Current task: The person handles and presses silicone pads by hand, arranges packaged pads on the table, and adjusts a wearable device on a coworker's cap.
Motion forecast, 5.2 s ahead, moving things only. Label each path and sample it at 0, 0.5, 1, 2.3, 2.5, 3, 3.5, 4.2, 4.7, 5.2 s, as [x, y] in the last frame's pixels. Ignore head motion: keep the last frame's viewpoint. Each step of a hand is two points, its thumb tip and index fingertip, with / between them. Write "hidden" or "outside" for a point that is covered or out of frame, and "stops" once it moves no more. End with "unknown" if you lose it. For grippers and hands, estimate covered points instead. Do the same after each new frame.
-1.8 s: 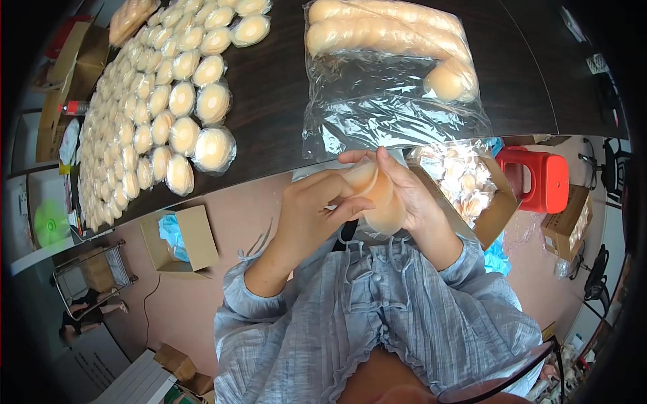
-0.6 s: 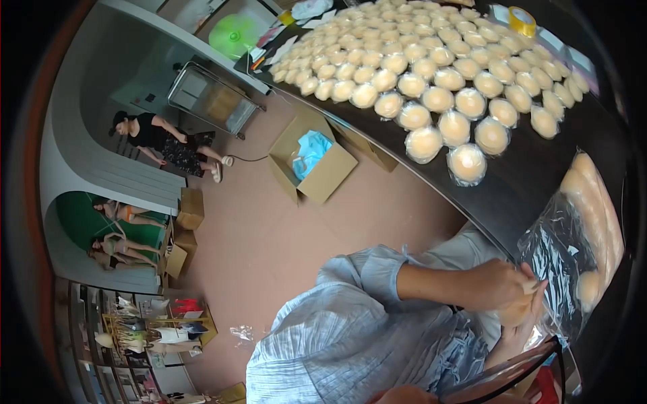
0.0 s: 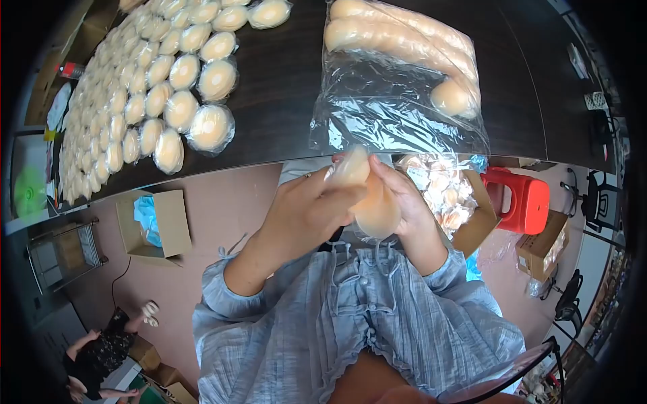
peach silicone pad in clear film: [351, 170] [339, 161] [354, 170] [333, 165] [270, 57] [274, 36] [260, 34] stops
peach silicone pad in clear film: [377, 210] [376, 217] [370, 219] [373, 214] [377, 199] [393, 194] [515, 249] [403, 156] [393, 168] [391, 171]
left hand: [348, 205]/[353, 196] [345, 198]/[339, 186] [355, 200]/[357, 169] [316, 156]/[313, 124] [256, 52]/[252, 29] [276, 42]/[274, 32] [268, 46]/[266, 42] [399, 203]/[411, 186] [375, 188]/[390, 174] [377, 199]/[383, 168]
right hand: [373, 157]/[344, 160] [366, 179]/[347, 165] [367, 181]/[353, 159] [357, 192]/[352, 150] [364, 189]/[356, 151] [380, 181]/[373, 150] [481, 250]/[491, 257] [407, 127]/[389, 108] [411, 135]/[380, 123] [410, 139]/[376, 129]

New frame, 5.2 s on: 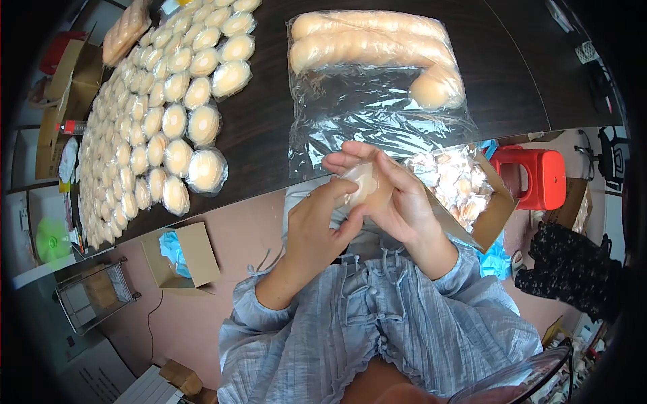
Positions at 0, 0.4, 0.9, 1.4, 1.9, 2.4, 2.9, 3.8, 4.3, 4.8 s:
peach silicone pad in clear film: [367, 187] [374, 186] [389, 166] [374, 156] [354, 161] [345, 178] [333, 188] [338, 176] [333, 182] [333, 185]
peach silicone pad in clear film: hidden hidden hidden hidden [393, 80] [382, 133] [374, 151] [362, 169] stops
left hand: [360, 216]/[357, 186] [369, 204]/[372, 175] [378, 180]/[380, 159] [372, 169]/[367, 146] [354, 179]/[344, 153] [341, 189]/[330, 182] [331, 205]/[316, 200] [344, 204]/[344, 192] [347, 211]/[337, 202] [344, 215]/[336, 203]
right hand: [381, 151]/[345, 149] [394, 155]/[354, 149] [420, 103]/[415, 70] [407, 103]/[398, 69] [400, 86]/[379, 71] [397, 108]/[354, 110] [395, 127]/[362, 107] [375, 157]/[356, 134] [365, 170]/[356, 136] [366, 171]/[350, 146]

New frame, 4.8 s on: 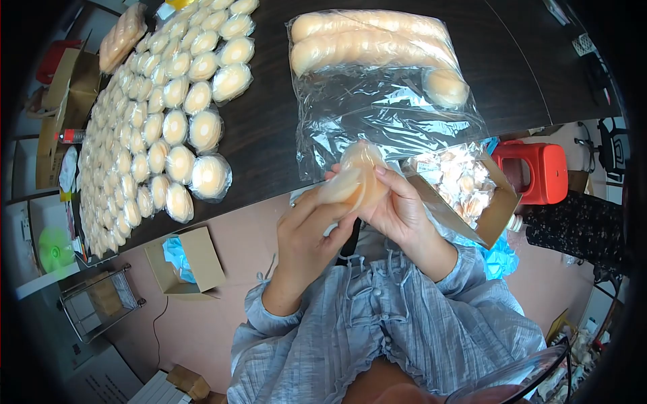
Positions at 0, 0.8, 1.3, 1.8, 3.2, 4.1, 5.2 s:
peach silicone pad in clear film: [342, 188] [344, 177] [335, 178] [327, 178] [240, 107] [239, 112] [239, 112]
peach silicone pad in clear film: [367, 174] [370, 179] [371, 179] [366, 192] [374, 172] [369, 183] [369, 180]
left hand: [353, 218]/[346, 207] [348, 204]/[355, 189] [351, 210]/[348, 201] [338, 206]/[330, 182] [259, 127]/[254, 106] [349, 210]/[354, 191] [358, 207]/[364, 196]
right hand: [374, 173]/[356, 148] [381, 171]/[366, 147] [368, 184]/[362, 155] [351, 197]/[350, 156] [402, 146]/[367, 131] [386, 161]/[358, 148] [386, 165]/[358, 150]

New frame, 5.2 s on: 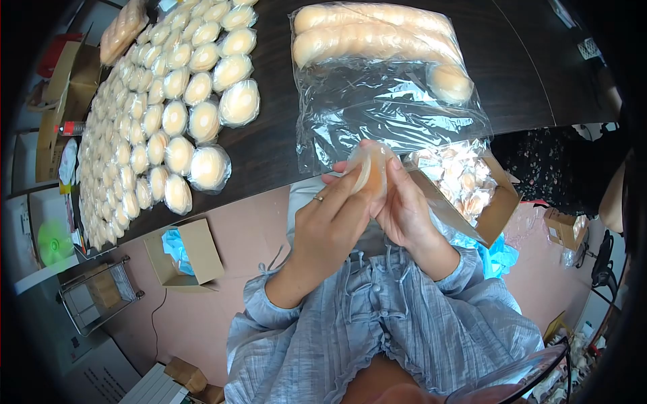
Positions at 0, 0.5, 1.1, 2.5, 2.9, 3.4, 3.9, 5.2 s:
peach silicone pad in clear film: [370, 174] [370, 178] [424, 184] [405, 215] [425, 234] [431, 221] [427, 225] [465, 190]
left hand: [359, 202]/[365, 190] [364, 204]/[361, 200] [397, 205]/[401, 196] [398, 207]/[397, 182] [405, 205]/[401, 178] [403, 203]/[407, 173] [412, 210]/[411, 183] [434, 172]/[424, 134]
right hand: [388, 159]/[360, 144] [388, 163]/[360, 147] [435, 169]/[406, 147] [401, 202]/[412, 173] [446, 75]/[448, 65] [453, 83]/[454, 83] [461, 82]/[464, 73] [448, 174]/[444, 153]

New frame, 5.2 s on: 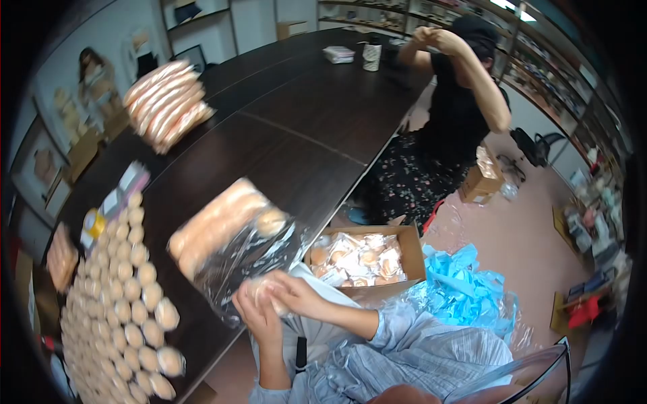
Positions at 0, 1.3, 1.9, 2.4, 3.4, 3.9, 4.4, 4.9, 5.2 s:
peach silicone pad in clear film: [263, 294] [171, 331] [186, 339] hidden hidden hidden hidden hidden hidden
left hand: [266, 294]/[247, 280] [178, 337]/[164, 327] [133, 308]/[114, 291] [347, 170]/[359, 141] [407, 100]/[405, 95] [416, 87]/[417, 84] [414, 85]/[414, 79] [403, 75]/[412, 74] [403, 71]/[411, 71]
right hand: [272, 289]/[264, 280] [257, 297]/[247, 292] [462, 125]/[461, 112] [442, 121]/[452, 103] [433, 95]/[438, 83] [424, 86]/[431, 77] [418, 83]/[424, 76] [422, 77]/[427, 70] [426, 76]/[430, 68]

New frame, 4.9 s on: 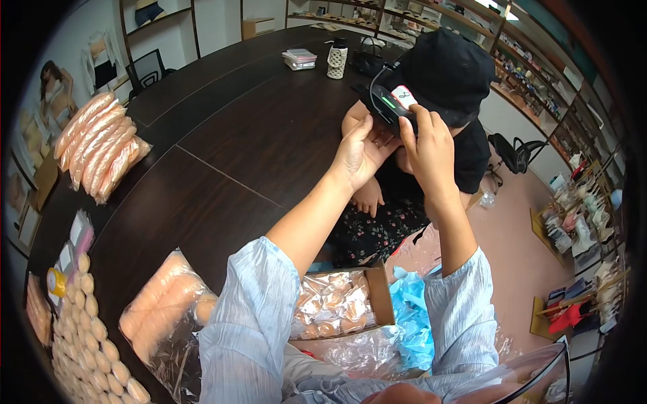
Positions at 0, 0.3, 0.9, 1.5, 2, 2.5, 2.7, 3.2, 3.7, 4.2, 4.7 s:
black wearable device with green light: [391, 107] [395, 109] [398, 111] [398, 104] [398, 101] [399, 83] [395, 70] [398, 63] [406, 70] stops
left hand: [371, 116]/[387, 112] [372, 107]/[385, 105] [374, 104]/[385, 102] [407, 134]/[358, 86] [407, 144]/[365, 98] [407, 120]/[366, 74] [413, 106]/[368, 67] [429, 95]/[369, 53] [432, 91]/[383, 50] [433, 98]/[382, 48] [422, 101]/[385, 46]
right hand: [403, 122]/[412, 109] [409, 121]/[417, 107] [414, 122]/[421, 106] [409, 112]/[412, 104] [412, 116]/[416, 109] [424, 86]/[423, 92] [426, 70]/[427, 80] [416, 63]/[418, 80] [446, 93]/[436, 93] [448, 91]/[448, 88] [430, 83]/[428, 89]

